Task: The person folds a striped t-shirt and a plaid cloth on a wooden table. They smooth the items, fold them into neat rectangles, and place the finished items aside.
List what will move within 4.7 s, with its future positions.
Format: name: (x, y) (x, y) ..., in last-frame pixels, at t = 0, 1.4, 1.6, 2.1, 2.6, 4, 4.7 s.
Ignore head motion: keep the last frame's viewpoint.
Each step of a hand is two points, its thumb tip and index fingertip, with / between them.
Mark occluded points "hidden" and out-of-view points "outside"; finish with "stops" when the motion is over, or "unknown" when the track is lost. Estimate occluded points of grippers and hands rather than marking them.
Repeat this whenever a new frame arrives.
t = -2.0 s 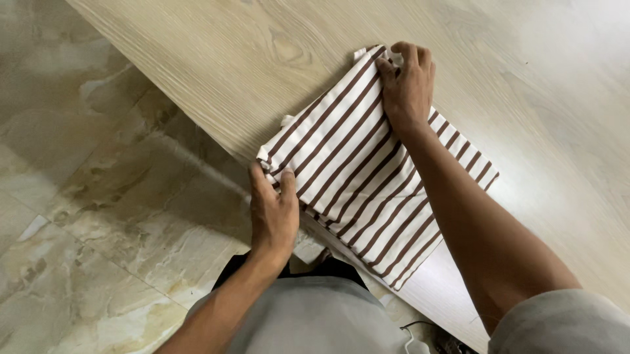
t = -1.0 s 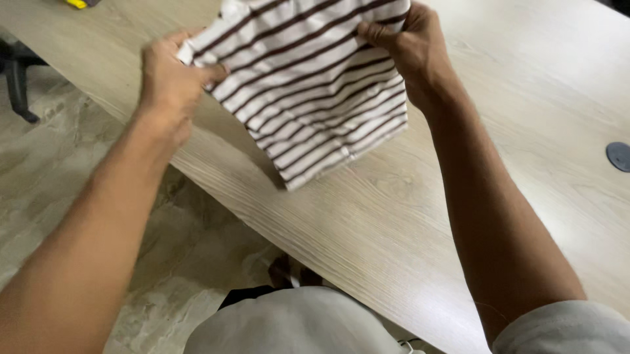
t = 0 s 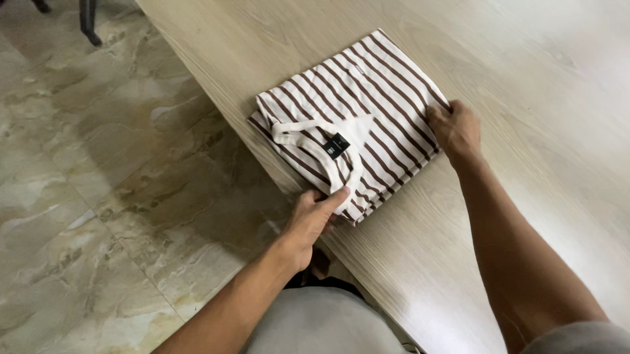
brown and white striped t-shirt: (352, 123) (311, 161) (301, 163) (169, 85) outside outside outside
left hand: (343, 190)/(324, 193) (246, 142)/(230, 127) (239, 140)/(225, 127) (131, 65)/(105, 44) outside outside outside
right hand: (429, 108)/(441, 111) (361, 128)/(375, 131) (346, 116)/(350, 128) (218, 50)/(226, 50) outside outside outside

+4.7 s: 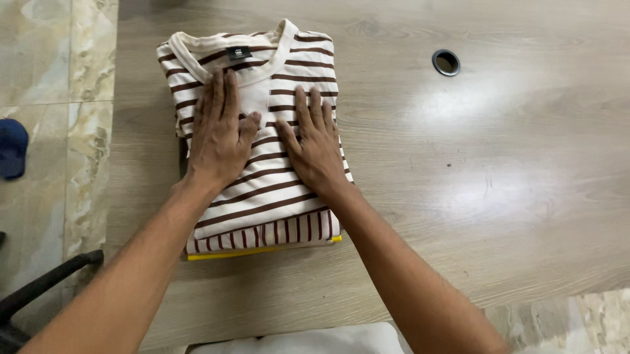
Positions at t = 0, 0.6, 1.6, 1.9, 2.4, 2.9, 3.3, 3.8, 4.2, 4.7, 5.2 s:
left hand: (257, 114)/(228, 72) (218, 266)/(204, 246) outside outside unknown
right hand: (280, 126)/(302, 88) (280, 216)/(267, 188) outside outside unknown

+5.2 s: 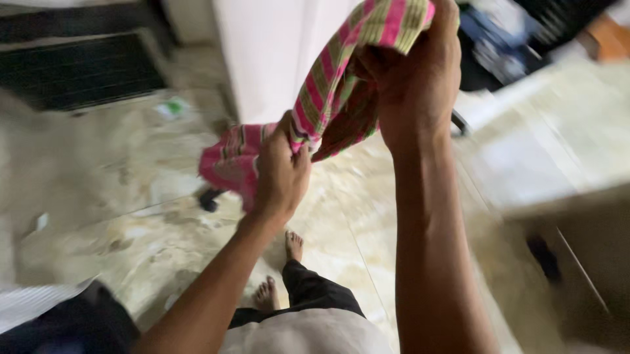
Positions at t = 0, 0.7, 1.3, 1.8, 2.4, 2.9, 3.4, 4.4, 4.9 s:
pink and green plaid cloth: (330, 98) outside outside outside outside outside outside outside outside
left hand: (305, 139)/(304, 135) outside outside outside outside unknown
right hand: outside/(399, 9) outside outside outside outside outside outside outside outside

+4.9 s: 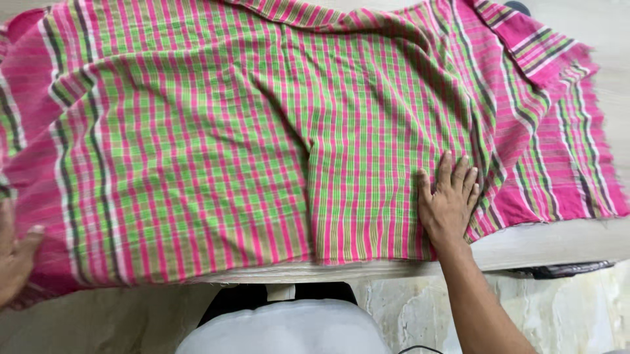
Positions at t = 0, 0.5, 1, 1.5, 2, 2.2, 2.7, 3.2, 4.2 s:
pink and green plaid cloth: (300, 143) (272, 154) (272, 143) (307, 142) (346, 134) (366, 122) (356, 124) (360, 112) (365, 100)
right hand: (423, 174)/(450, 152) (396, 155)/(420, 133) (355, 170)/(374, 140) (488, 173)/(513, 154) (528, 141)/(544, 117) (564, 146)/(582, 127) (496, 79)/(502, 66) outside (476, 77)/(468, 52)

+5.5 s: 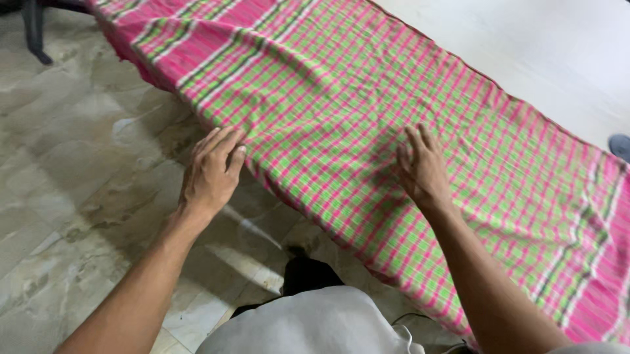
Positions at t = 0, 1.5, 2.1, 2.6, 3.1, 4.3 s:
pink and green plaid cloth: (374, 138) (318, 59) (311, 45) (310, 38) (332, 74) (362, 130)
left hand: (242, 149)/(239, 131) outside outside outside outside outside
right hand: (402, 148)/(410, 129) outside outside outside (306, 31)/(341, 39) (342, 110)/(378, 121)

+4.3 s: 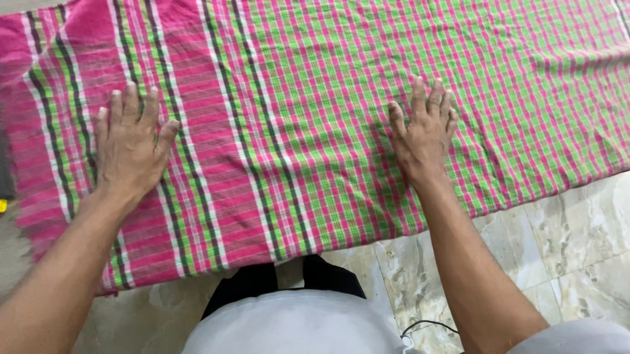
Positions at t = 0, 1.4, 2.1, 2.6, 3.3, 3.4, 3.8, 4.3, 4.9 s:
pink and green plaid cloth: (394, 98) (412, 92) (426, 91) stops
left hand: (177, 121)/(153, 86) (334, 236)/(310, 202) (532, 106)/(521, 74) (517, 97)/(501, 70) (607, 29)/(561, 10) (604, 33)/(562, 11) (597, 11)/outside outside outside
right hand: (391, 106)/(422, 81) (494, 203)/(516, 177) (553, 118)/(565, 82) (595, 47)/(595, 14) outside outside outside outside outside

